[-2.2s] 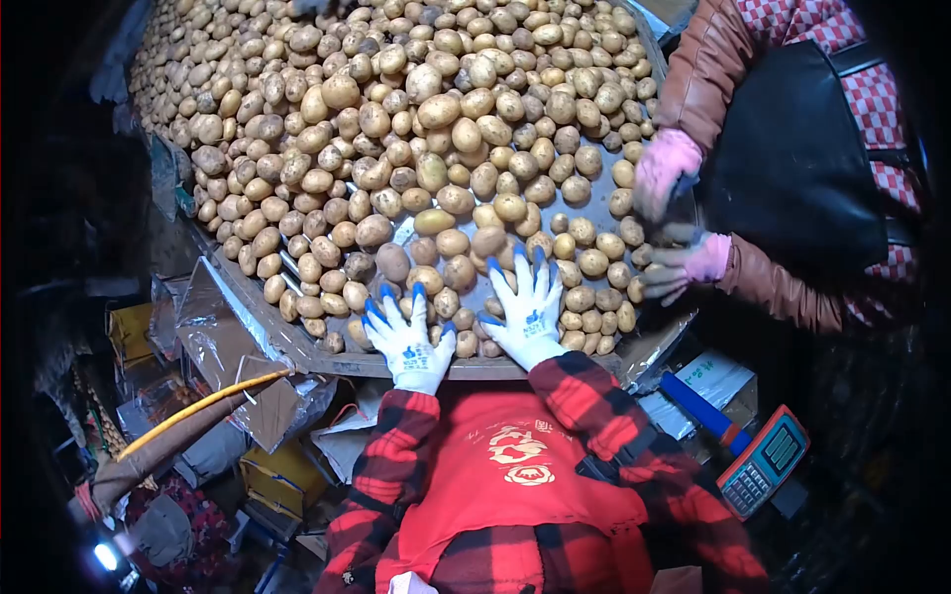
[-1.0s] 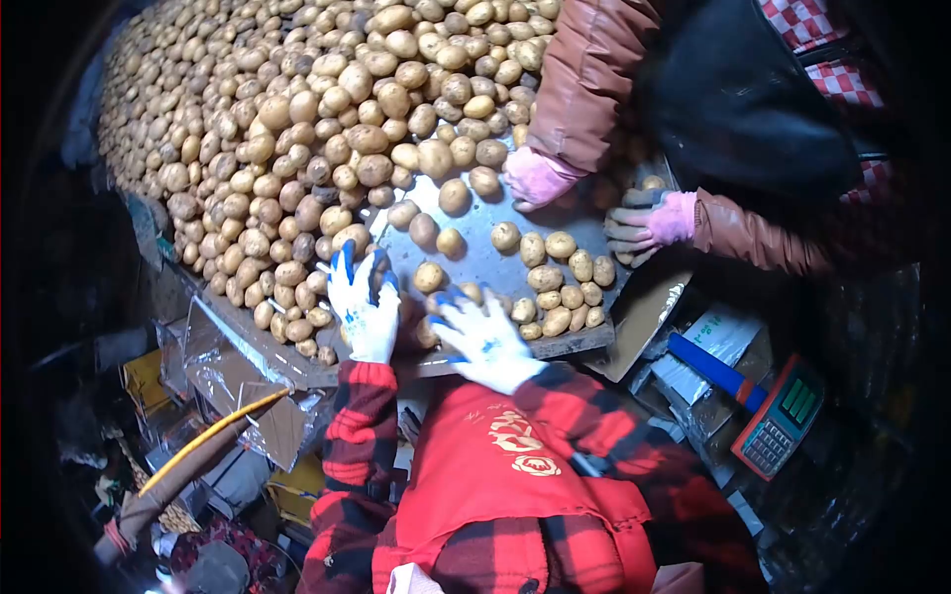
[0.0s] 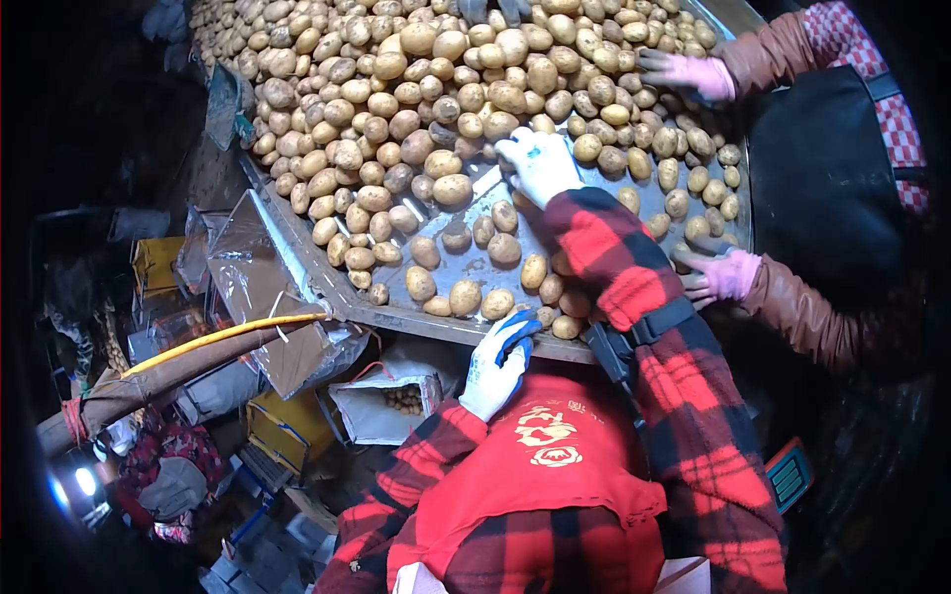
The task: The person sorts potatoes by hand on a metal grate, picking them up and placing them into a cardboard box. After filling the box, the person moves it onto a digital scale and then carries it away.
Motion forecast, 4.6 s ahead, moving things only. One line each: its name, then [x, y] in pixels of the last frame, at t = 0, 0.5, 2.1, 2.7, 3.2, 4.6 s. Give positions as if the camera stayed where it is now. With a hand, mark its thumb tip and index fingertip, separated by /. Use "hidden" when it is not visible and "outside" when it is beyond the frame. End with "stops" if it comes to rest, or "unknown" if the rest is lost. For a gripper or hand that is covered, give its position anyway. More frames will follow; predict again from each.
handful of yellow potatoes: hidden [483, 390] [289, 390] hidden hidden hidden
left hand: [524, 342]/[534, 322] [479, 350]/[499, 364] [278, 402]/[271, 372] [317, 332]/[318, 327] [417, 361]/[412, 339] [481, 286]/[483, 266]
right hand: [514, 172]/[502, 150] [506, 320]/[490, 299] [317, 355]/[312, 346] [528, 361]/[517, 328] [631, 322]/[638, 284] [492, 123]/[476, 98]

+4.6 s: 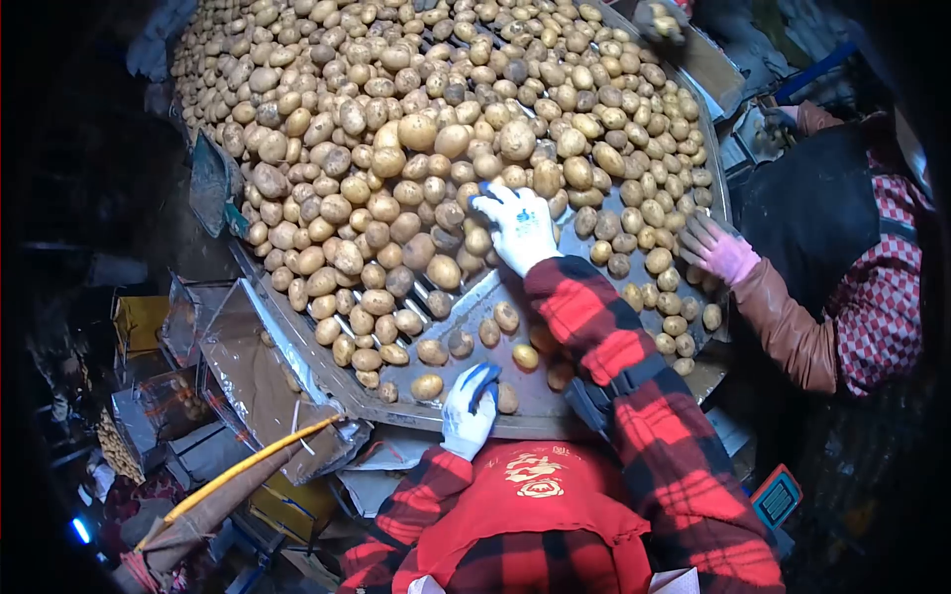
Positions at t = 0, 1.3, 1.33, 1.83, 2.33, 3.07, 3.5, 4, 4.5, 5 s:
handful of large round potatoes: hidden hidden hidden hidden hidden [379, 546] [346, 484] [281, 507] hidden hidden
oval yellow potato: hidden hidden hidden hidden [452, 256] [320, 474] hidden hidden hidden hidden
right hand: [495, 230]/[479, 203] [444, 224]/[411, 190] [451, 209]/[417, 178] [419, 102]/[425, 105] [445, 224]/[427, 247] [328, 483]/[325, 473] [379, 533]/[343, 530] [305, 505]/[272, 476] [487, 461]/[482, 432] [600, 430]/[598, 404]

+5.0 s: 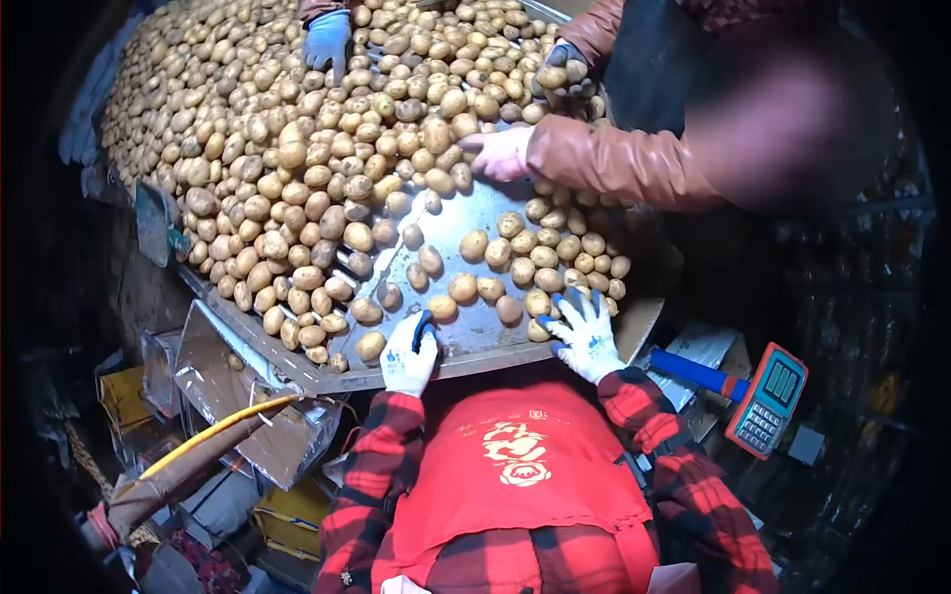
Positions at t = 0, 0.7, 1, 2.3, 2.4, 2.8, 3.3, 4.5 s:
handful of tan potatoes: hidden hidden hidden [420, 307] [434, 310] [472, 306] [427, 344] hidden
left hand: [427, 332]/[424, 316] [427, 331]/[419, 313] [409, 320]/[406, 308] [429, 316]/[434, 285] [413, 294]/[441, 274] [453, 267]/[495, 262] [395, 330]/[429, 311] [419, 289]/[423, 273]
right hand: [554, 349]/[542, 321] [497, 251]/[486, 226] [500, 263]/[502, 229] [497, 271]/[488, 235] [534, 257]/[529, 227] [506, 268]/[510, 240] [508, 201]/[510, 172] [466, 187]/[460, 164]

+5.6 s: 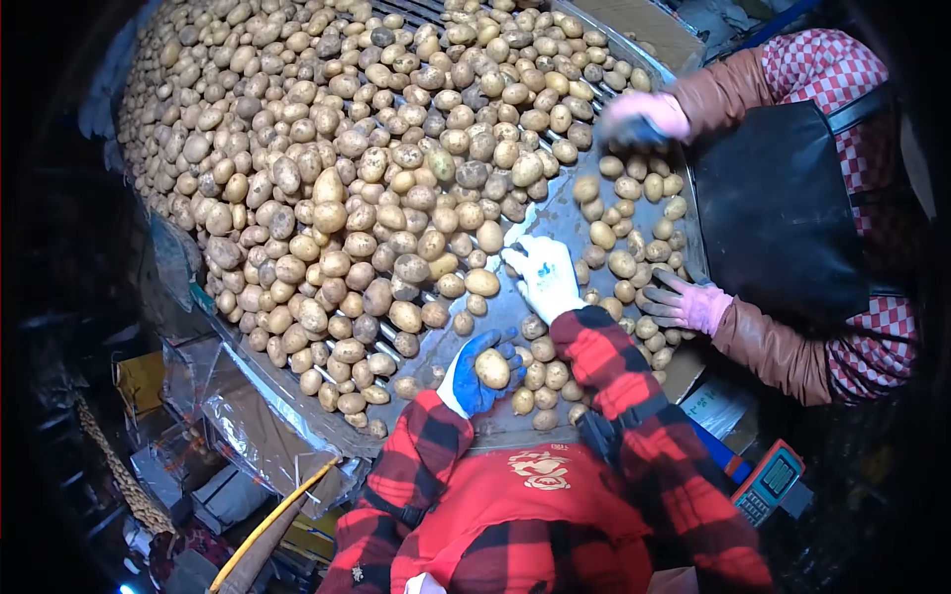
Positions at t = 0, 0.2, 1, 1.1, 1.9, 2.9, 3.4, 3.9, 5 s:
handful of oblong potatoes: [492, 368] [462, 378] [443, 393] [455, 405] [512, 407] [481, 447] [451, 449] hidden hidden
greenish potato: [440, 163] [440, 163] [440, 163] hidden hidden hidden [430, 288] [250, 443] hidden
left hand: [486, 340]/[508, 328] [466, 340]/[492, 320] [417, 359]/[455, 345] [433, 366]/[469, 354] [497, 364]/[544, 357] [450, 411]/[495, 388] [429, 435]/[457, 420] [293, 489]/[299, 472] [465, 449]/[448, 426]
right hand: [523, 283]/[513, 252] [503, 313]/[494, 273] [505, 366]/[499, 324] [526, 400]/[523, 361] [611, 338]/[617, 311] [487, 310]/[487, 289] [433, 299]/[436, 289] [267, 459]/[253, 418] [568, 379]/[566, 346]

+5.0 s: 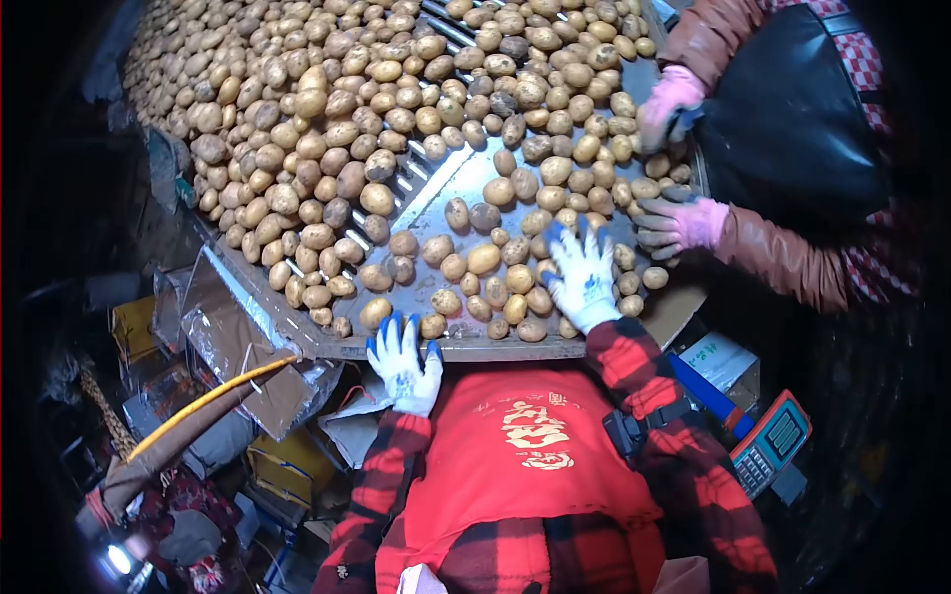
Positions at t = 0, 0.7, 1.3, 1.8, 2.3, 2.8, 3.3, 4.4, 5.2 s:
handful of yellow-brown potatoes: hidden hidden hidden hidden hidden hidden hidden [388, 270] [405, 224]
left hand: [431, 349]/[413, 320] [397, 337]/[409, 311] [413, 344]/[428, 327] [344, 410]/[356, 394] [376, 447]/[367, 435] [386, 327]/[388, 308] [368, 304]/[365, 284] [375, 239]/[396, 230] [395, 184]/[418, 178]
right hand: [547, 276]/[545, 237] [426, 338]/[421, 321] [522, 212]/[530, 192] [308, 440]/[294, 420] [405, 402]/[384, 387] [515, 313]/[502, 284] [460, 282]/[441, 248] [473, 105]/[471, 84] [485, 36]/[482, 20]

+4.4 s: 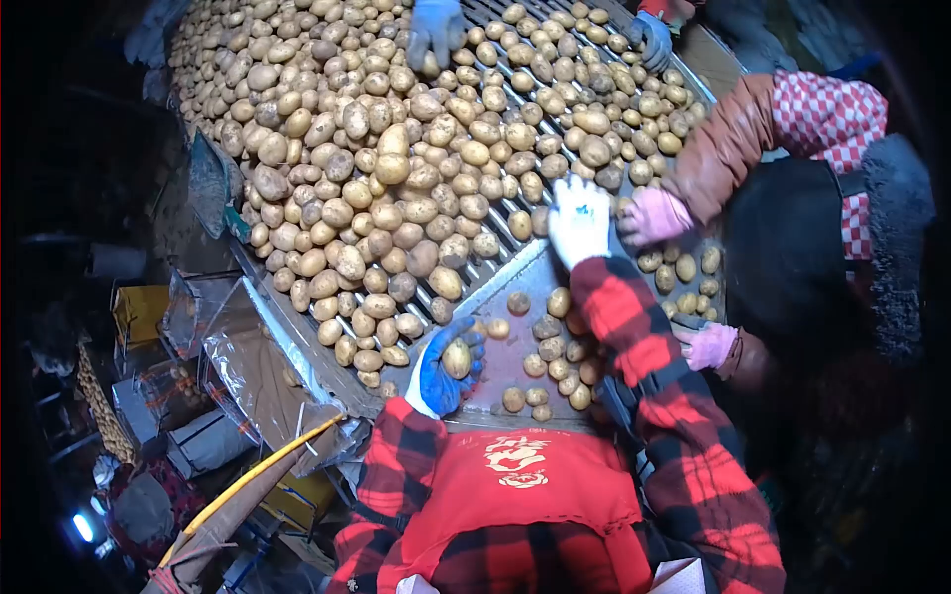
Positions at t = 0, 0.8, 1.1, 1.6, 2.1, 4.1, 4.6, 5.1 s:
handful of yellow-brown potatoes: [456, 358] [478, 319] [488, 274] [428, 295] [383, 289] hidden hidden hidden
left hand: [448, 328]/[467, 321] [476, 281]/[491, 272] [481, 249]/[504, 236] [399, 267]/[435, 248] [347, 281]/[380, 258] [275, 442]/[277, 438] [421, 446]/[442, 451] [461, 415]/[476, 416]
right hand: [553, 211]/[554, 188] [572, 137]/[571, 117] [519, 155]/[516, 120] [397, 184]/[376, 161] [393, 167]/[380, 142] [508, 423]/[501, 396] [577, 373]/[576, 343] [535, 390]/[528, 356]

